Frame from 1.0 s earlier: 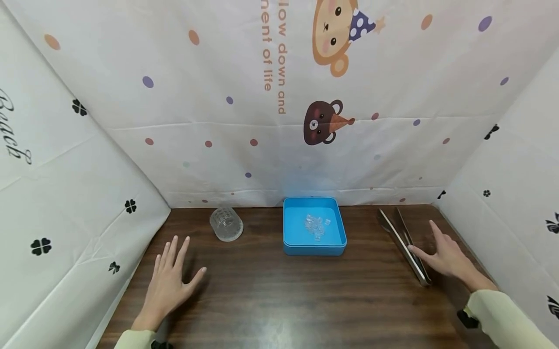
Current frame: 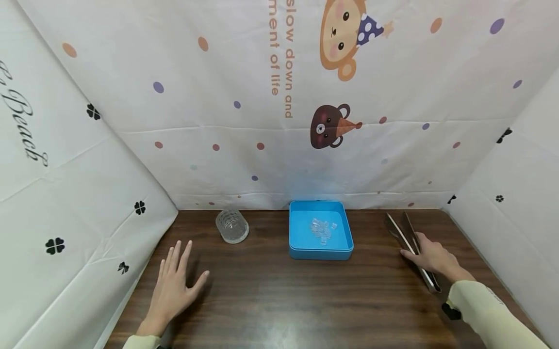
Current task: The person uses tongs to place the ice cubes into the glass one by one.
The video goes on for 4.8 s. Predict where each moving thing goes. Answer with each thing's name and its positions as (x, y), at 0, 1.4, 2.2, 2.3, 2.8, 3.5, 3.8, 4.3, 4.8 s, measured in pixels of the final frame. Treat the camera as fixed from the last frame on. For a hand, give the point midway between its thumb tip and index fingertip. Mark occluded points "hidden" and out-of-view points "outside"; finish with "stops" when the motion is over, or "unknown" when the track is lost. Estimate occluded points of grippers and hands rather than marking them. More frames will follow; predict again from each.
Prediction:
metal tongs: (415, 249) (428, 232) (436, 237) (437, 237) (438, 237) (434, 220) (425, 211) (405, 205) (380, 202)
clear textured glass: (232, 226) (232, 226) (233, 225) (232, 225) (234, 226) (244, 245) (252, 258) (269, 273) (287, 282)
left hand: (198, 260) (220, 226) (230, 223) (230, 223) (230, 224) (241, 242) (251, 255) (270, 270) (290, 279)
right hand: (415, 243) (434, 237) (449, 244) (449, 245) (450, 245) (446, 229) (439, 218) (415, 207) (389, 207)

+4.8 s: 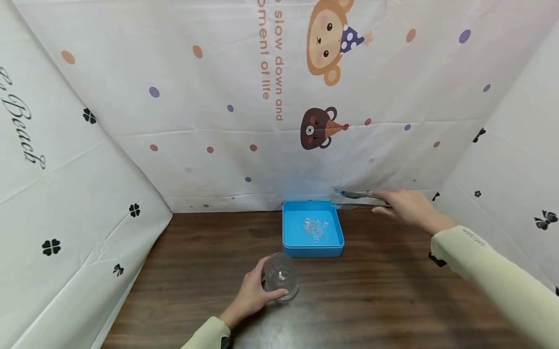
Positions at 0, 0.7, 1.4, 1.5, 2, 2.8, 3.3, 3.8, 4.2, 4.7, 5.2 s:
metal tongs: (367, 199) (345, 216) (339, 229) (340, 230) (341, 230) (341, 228) (344, 220) (349, 214) (351, 215) (348, 223) (344, 236)
clear textured glass: (280, 277) (294, 281) (298, 281) stops
clear ice cube: hidden hidden hidden hidden hidden hidden hidden hidden hidden (309, 234) (305, 249)
left hand: (283, 275) (299, 279) (303, 279) stops
right hand: (376, 203) (354, 218) (348, 232) (349, 233) (350, 236) (349, 232) (354, 223) (359, 217) (360, 217) (355, 227) (351, 241)

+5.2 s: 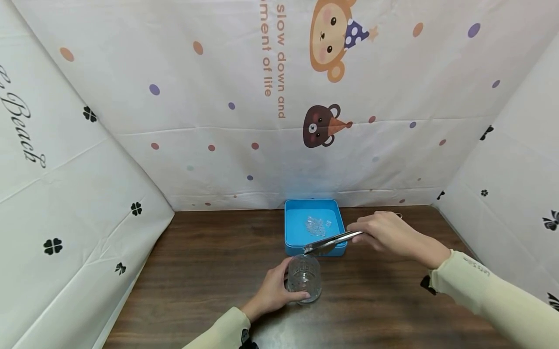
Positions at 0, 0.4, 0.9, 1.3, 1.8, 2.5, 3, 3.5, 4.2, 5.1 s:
metal tongs: (347, 237) (347, 240) (346, 241) (346, 243) (346, 243) (348, 229) (348, 216) (347, 214) (343, 219) (339, 224)
clear ice cube: (307, 249) (308, 254) (307, 256) (305, 265) (303, 276) stops
right hand: (354, 241) (352, 246) (350, 247) (350, 245) (350, 246) (355, 232) (357, 220) (356, 221) (351, 228) (349, 230)

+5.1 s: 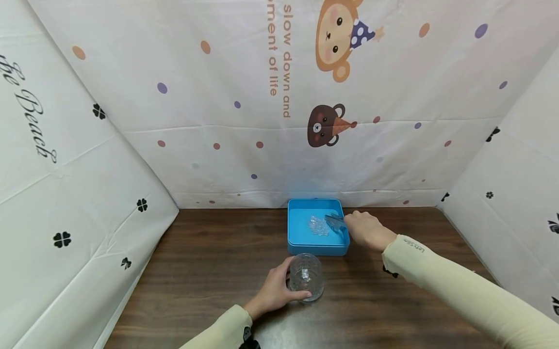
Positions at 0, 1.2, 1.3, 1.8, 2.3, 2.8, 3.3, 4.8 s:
metal tongs: (342, 224) (348, 219) (349, 219) (355, 211) (356, 208) (353, 213) (348, 226) (346, 247)
right hand: (352, 230) (359, 228) (360, 227) (370, 219) (372, 212) (367, 220) (360, 229) (361, 252)

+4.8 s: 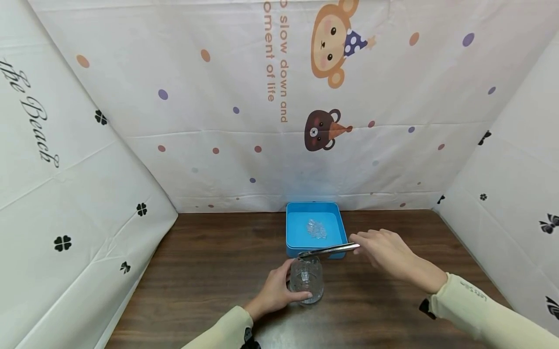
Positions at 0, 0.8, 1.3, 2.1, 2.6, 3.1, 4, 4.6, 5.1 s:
metal tongs: (343, 248) (343, 249) (343, 249) (340, 249) (341, 249) (341, 247) (342, 233) (341, 223) (339, 220)
clear ice cube: (303, 256) (303, 257) (301, 277) stops
right hand: (357, 253) (356, 253) (355, 253) (348, 250) (349, 251) (350, 250) (350, 235) (351, 225) (350, 222)

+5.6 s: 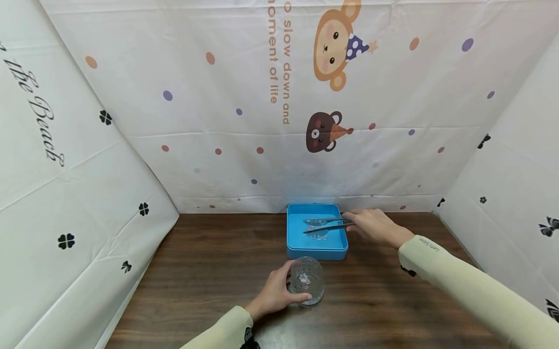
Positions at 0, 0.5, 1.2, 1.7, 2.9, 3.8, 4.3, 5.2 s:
right hand: (349, 225) (348, 226) (347, 229) (348, 228) (352, 231) (352, 227) (356, 223) (362, 225)

